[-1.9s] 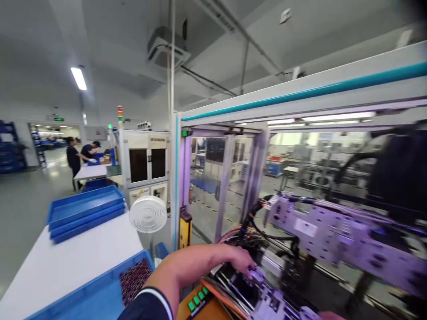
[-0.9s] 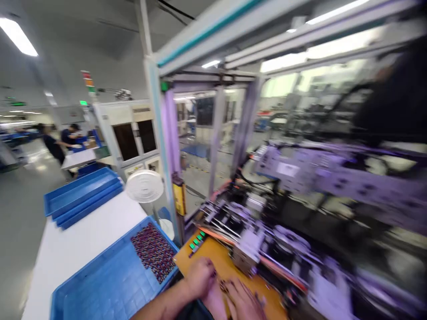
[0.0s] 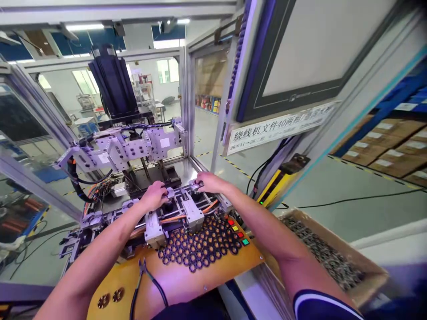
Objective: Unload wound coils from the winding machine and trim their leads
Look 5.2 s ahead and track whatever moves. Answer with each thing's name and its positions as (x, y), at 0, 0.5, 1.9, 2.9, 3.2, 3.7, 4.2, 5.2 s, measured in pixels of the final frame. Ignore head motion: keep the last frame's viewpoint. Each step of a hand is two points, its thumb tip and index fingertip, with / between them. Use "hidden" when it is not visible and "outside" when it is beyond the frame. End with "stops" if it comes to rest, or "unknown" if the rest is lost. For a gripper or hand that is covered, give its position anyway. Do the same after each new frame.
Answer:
copper-wound stator coil: (165, 191) (165, 195) hidden (115, 304) stops
copper-wound stator coil: (199, 184) (197, 185) hidden hidden hidden hidden hidden (115, 317)
unwound stator core: hidden hidden (168, 269) (112, 312) (99, 271) (94, 222) stops
left hand: (170, 198)/(170, 191) (170, 197)/(169, 191) (124, 299)/(121, 288) outside/(111, 307) (123, 316)/(114, 293) (124, 310)/(123, 299) (123, 307)/(121, 296) (96, 296)/(81, 278)
right hand: (195, 188)/(195, 183) (190, 186)/(191, 184) (174, 283)/(169, 279) outside (104, 275)/(102, 277) (98, 226)/(96, 230) (98, 226)/(99, 227) (133, 252)/(116, 249)

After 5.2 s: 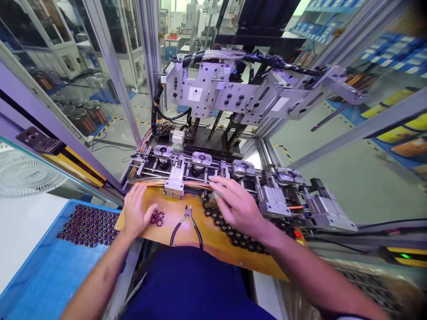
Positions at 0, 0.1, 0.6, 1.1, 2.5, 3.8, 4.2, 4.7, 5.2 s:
unwound stator core: hidden hidden hidden (212, 211) (204, 150) stops
unwound stator core: hidden hidden hidden hidden hidden hidden (244, 237) (233, 240) (217, 236)
left hand: (157, 203)/(149, 185) (164, 183)/(158, 164) (174, 158)/(171, 146) (190, 226)/(192, 213) (172, 227)/(166, 205) (170, 222)/(161, 204) (176, 231)/(174, 212) (223, 250)/(226, 238) (214, 247)/(222, 232)
right hand: (217, 195)/(205, 184) (227, 210)/(217, 195) (243, 244)/(237, 234) (207, 213)/(207, 215) (206, 154)/(203, 156) (237, 167)/(222, 155) (247, 241)/(242, 236) (238, 246)/(233, 244) (221, 244)/(219, 243)

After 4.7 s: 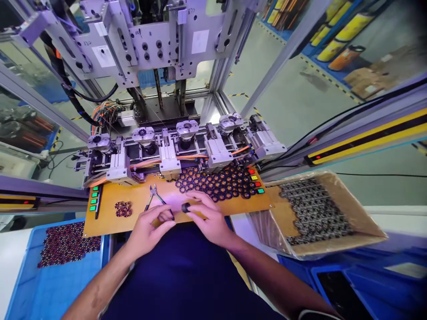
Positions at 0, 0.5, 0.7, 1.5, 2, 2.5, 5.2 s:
unwound stator core: (186, 208) (158, 216) (150, 215) (184, 124) stops
left hand: (174, 223)/(175, 210) (160, 225)/(159, 211) (152, 222)/(151, 211) (126, 215)/(123, 207) (124, 217)/(122, 210) (131, 224)/(129, 216) unknown
right hand: (190, 211)/(187, 212) (161, 222)/(157, 223) (152, 221)/(148, 223) (187, 126)/(183, 129) (199, 129)/(185, 128) (198, 134)/(184, 131) (234, 113)/(227, 116)

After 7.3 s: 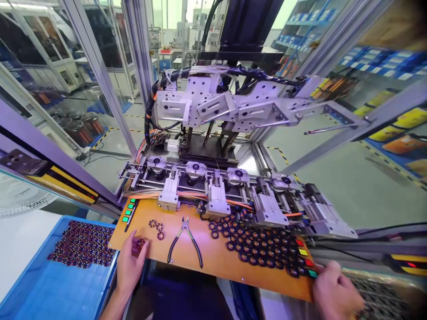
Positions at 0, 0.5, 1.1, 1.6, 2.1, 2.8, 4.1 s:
copper-wound stator coil: (140, 244) (134, 236) outside outside outside outside outside
left hand: (147, 243)/(137, 230) (138, 239)/(120, 229) outside outside outside outside outside

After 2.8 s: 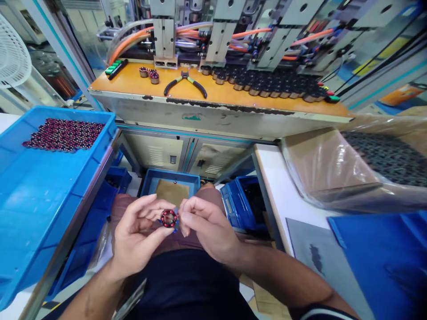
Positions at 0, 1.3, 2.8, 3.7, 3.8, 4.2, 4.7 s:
copper-wound stator coil: (169, 219) (185, 237) (177, 231) (171, 229) (169, 230) (174, 235) (175, 231)
left hand: (169, 230)/(157, 200) (184, 246)/(188, 223) (177, 245)/(178, 223) (172, 248)/(174, 221) (171, 248)/(174, 222) (172, 251)/(178, 226) (177, 249)/(180, 223)
right hand: (180, 215)/(185, 222) (180, 228)/(178, 215) (183, 221)/(185, 232) (186, 235)/(190, 240) (190, 231)/(187, 228) (185, 242)/(181, 233) (188, 233)/(185, 233)

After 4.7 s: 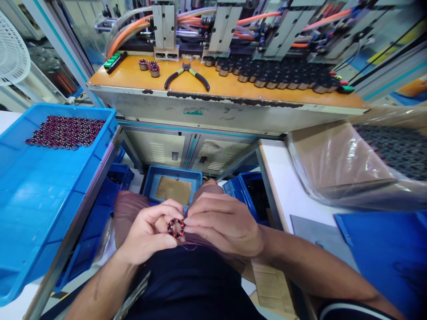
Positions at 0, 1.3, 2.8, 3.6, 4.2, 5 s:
copper-wound stator coil: (176, 228) (184, 225) (183, 230) (182, 221) (179, 226) (181, 219)
left hand: (178, 246)/(181, 220) (177, 226)/(188, 221) (172, 225)/(190, 223) (182, 231)/(184, 215) (176, 231)/(185, 219) (178, 219)/(181, 210)
right hand: (189, 230)/(186, 230) (197, 229)/(191, 232) (198, 233)/(192, 232) (194, 226)/(190, 227) (189, 229)/(185, 232) (189, 217)/(189, 222)

